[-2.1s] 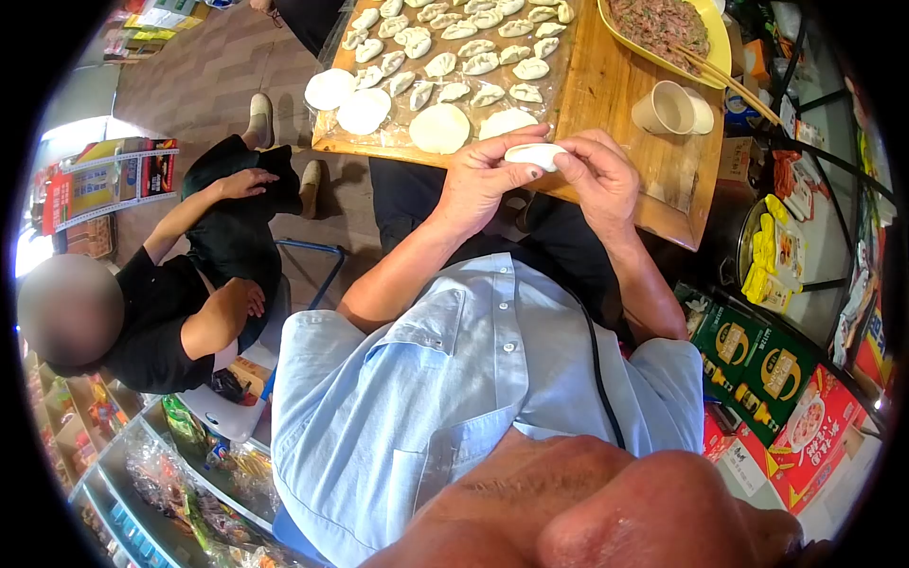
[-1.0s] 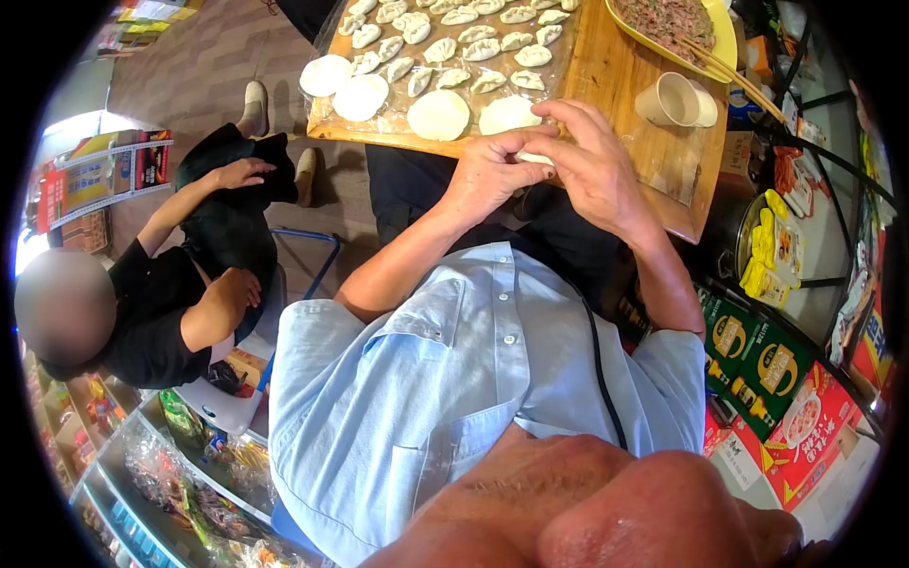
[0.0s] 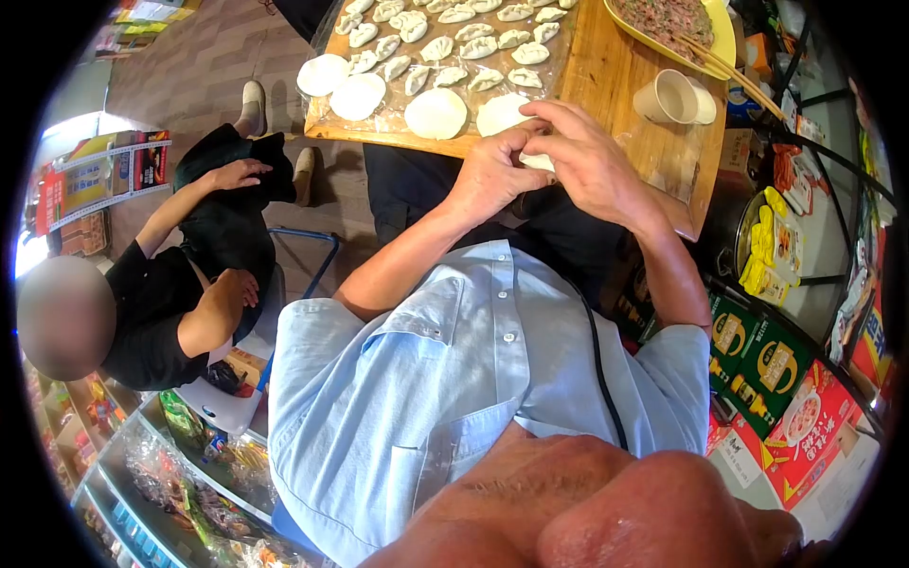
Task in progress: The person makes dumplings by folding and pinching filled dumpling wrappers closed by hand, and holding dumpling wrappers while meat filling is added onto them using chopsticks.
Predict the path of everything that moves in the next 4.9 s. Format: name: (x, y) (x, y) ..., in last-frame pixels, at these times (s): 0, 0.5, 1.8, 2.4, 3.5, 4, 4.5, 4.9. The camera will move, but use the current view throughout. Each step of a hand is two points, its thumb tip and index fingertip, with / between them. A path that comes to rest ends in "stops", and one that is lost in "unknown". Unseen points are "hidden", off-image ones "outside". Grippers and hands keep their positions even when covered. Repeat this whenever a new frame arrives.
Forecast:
filled dumpling: (537, 160) (528, 155) (545, 151) (543, 151) (549, 137) (558, 131) (555, 147) (557, 144)
left hand: (545, 179)/(550, 136) (549, 171)/(552, 148) (548, 157)/(555, 143) (547, 151)/(552, 144) (528, 130)/(539, 129) (537, 135)/(543, 110) (558, 152)/(564, 138) (559, 141)/(565, 134)
right hand: (556, 157)/(539, 147) (546, 162)/(543, 155) (561, 159)/(569, 138) (561, 151)/(567, 144) (563, 145)/(571, 127) (574, 148)/(578, 130) (573, 158)/(573, 142) (578, 153)/(578, 136)

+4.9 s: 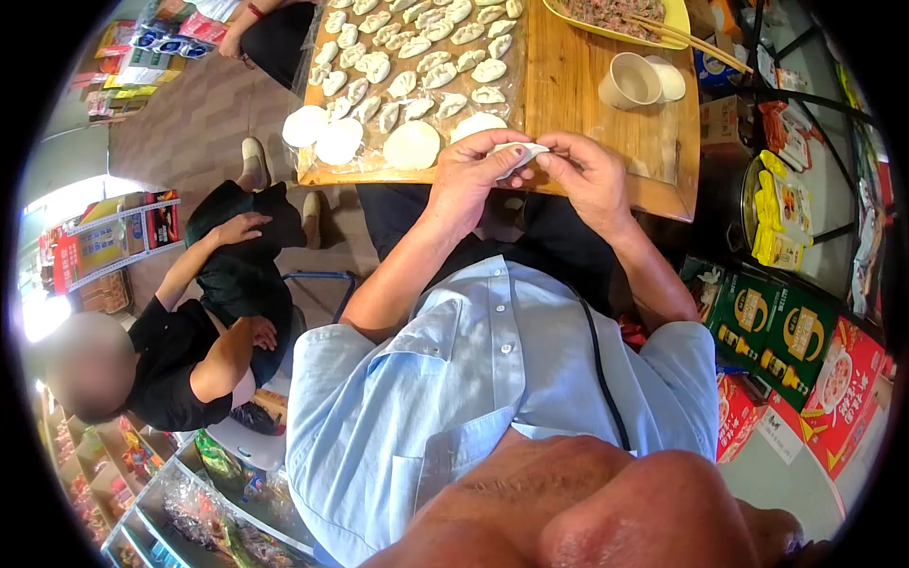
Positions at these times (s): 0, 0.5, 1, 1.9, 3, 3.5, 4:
filled dumpling: (521, 153) (515, 149) (510, 152) (508, 158) (502, 162) stops
left hand: (521, 150)/(527, 142) (520, 151)/(523, 142) (518, 154)/(521, 150) (507, 153)/(513, 153) (502, 157)/(507, 155) (503, 163)/(509, 158) (495, 158)/(499, 147)
right hand: (543, 158)/(540, 142) (542, 155)/(547, 147) (531, 156)/(537, 146) (525, 162)/(526, 155) (517, 164)/(520, 156) (519, 157)/(521, 150) (519, 156)/(522, 148)

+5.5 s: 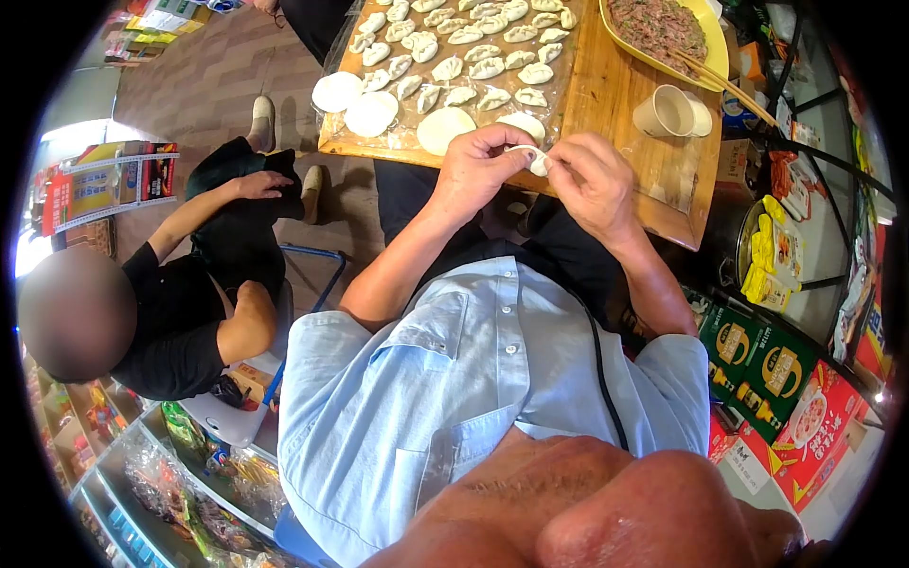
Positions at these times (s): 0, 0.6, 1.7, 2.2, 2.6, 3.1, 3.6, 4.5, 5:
left hand: (529, 157)/(534, 147) (531, 157)/(535, 153) (528, 160)/(534, 154) (524, 149)/(526, 137) (521, 143)/(525, 140) (524, 146)/(527, 143) (526, 157)/(532, 153) (529, 153)/(533, 153) (519, 137)/(529, 137)
right hand: (555, 160)/(560, 153) (544, 159)/(550, 149) (544, 156)/(548, 146) (550, 150)/(554, 145) (540, 154)/(545, 141) (537, 158)/(542, 151) (541, 154)/(547, 144) (544, 156)/(547, 148) (564, 139)/(564, 124)

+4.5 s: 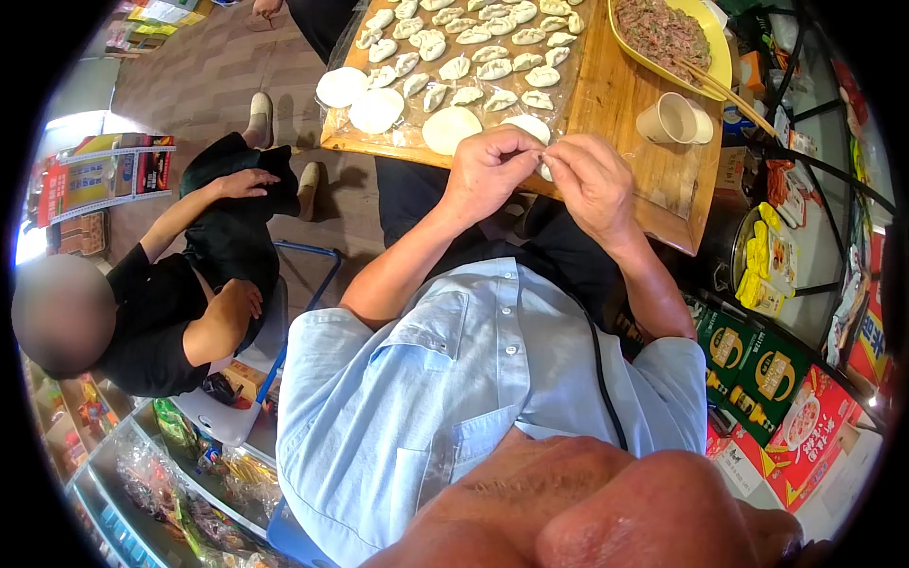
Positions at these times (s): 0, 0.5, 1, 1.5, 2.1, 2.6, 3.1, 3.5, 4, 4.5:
filled dumpling: (544, 168) (549, 157) (552, 144) (553, 145) (550, 147) (548, 148) (558, 149) (546, 144) (538, 140) (513, 133)
left hand: (537, 156)/(541, 155) (528, 139)/(538, 140) (529, 133)/(537, 127) (541, 147)/(544, 130) (536, 144)/(538, 133) (535, 145)/(538, 137) (540, 144)/(544, 138) (534, 148)/(537, 125) (520, 141)/(521, 123) (496, 134)/(498, 122)
right hand: (553, 159)/(557, 152) (574, 144)/(574, 129) (578, 154)/(583, 145) (576, 158)/(584, 149) (574, 152)/(580, 148) (564, 155)/(573, 141) (559, 151)/(571, 129) (547, 154)/(554, 131) (540, 148)/(545, 126) (504, 142)/(504, 111)

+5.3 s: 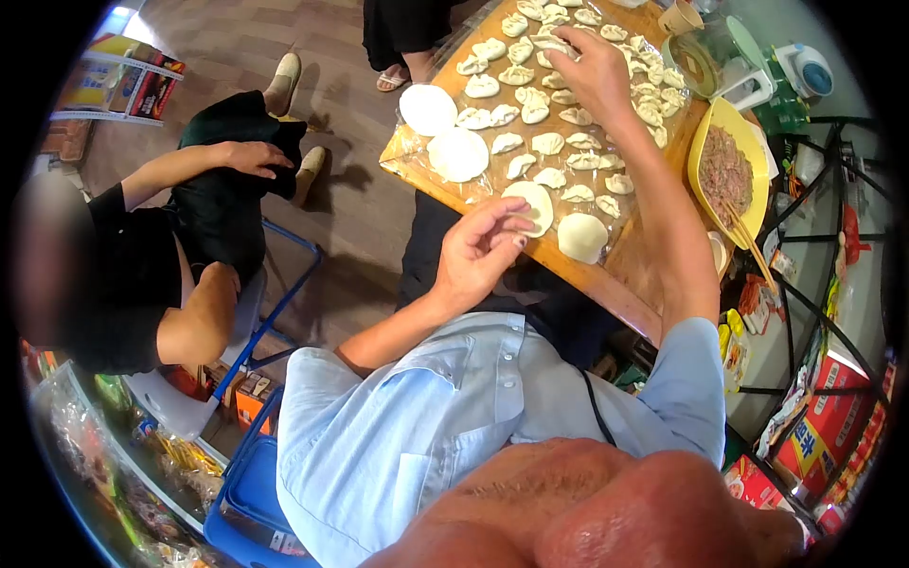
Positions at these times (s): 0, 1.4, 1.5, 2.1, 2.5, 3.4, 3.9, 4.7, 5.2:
filled dumpling: (551, 43) (552, 9) (553, 9) hidden hidden hidden hidden hidden hidden
round dumpling wrapper: (582, 237) (582, 237) (582, 237) (582, 237) (581, 237) (578, 234) (603, 267) (575, 290) (579, 287)
right hand: (552, 50)/(557, 30) (535, 31)/(535, 21) (538, 31)/(535, 23) (613, 145)/(606, 132) (606, 250)/(617, 233) (606, 240)/(610, 223) (627, 266)/(630, 246) (603, 283)/(605, 257) (612, 291)/(614, 259)

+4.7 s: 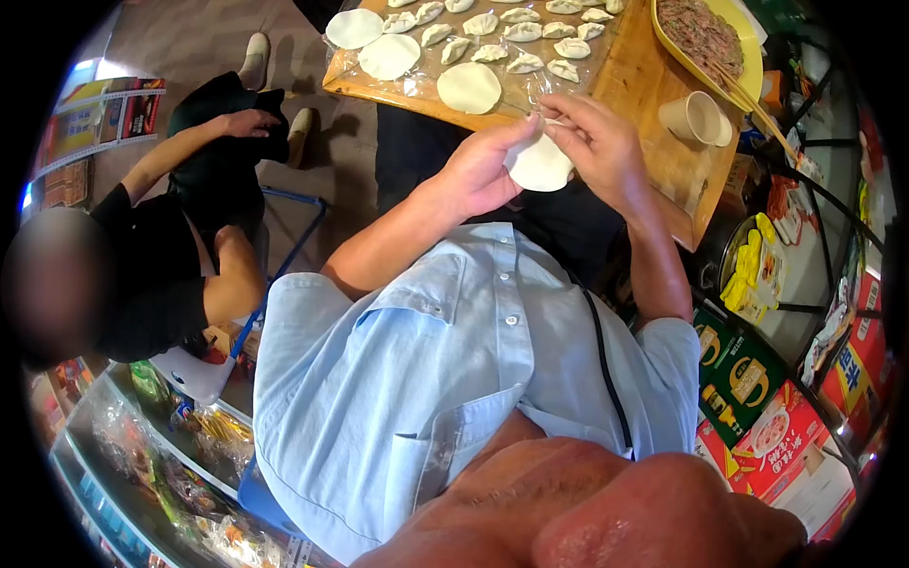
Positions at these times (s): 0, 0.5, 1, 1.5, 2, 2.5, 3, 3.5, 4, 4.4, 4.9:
round dumpling wrapper: (540, 159) (545, 156) (551, 153) (564, 158) (567, 163) (565, 157) (557, 153) stops
pair of wooden chopsticks: (757, 111) (757, 111) (757, 111) (757, 111) (756, 98) (794, 117) (775, 85) (768, 82) (764, 75) (760, 68) (761, 69)
left hand: (523, 108)/(557, 124) (537, 119)/(562, 130) (552, 126)/(573, 137) (568, 128)/(585, 138) (577, 135)/(589, 147) (573, 129)/(588, 141) (564, 123)/(578, 134) stops
right hand: (554, 131)/(547, 100) (570, 141)/(562, 104) (607, 137)/(611, 108) (762, 133)/(757, 134) (758, 81)/(752, 80) (800, 99)/(794, 96) (779, 73)/(775, 71) (776, 69)/(770, 69) (771, 63)/(765, 63) (766, 57)/(760, 55) (775, 64)/(767, 61)

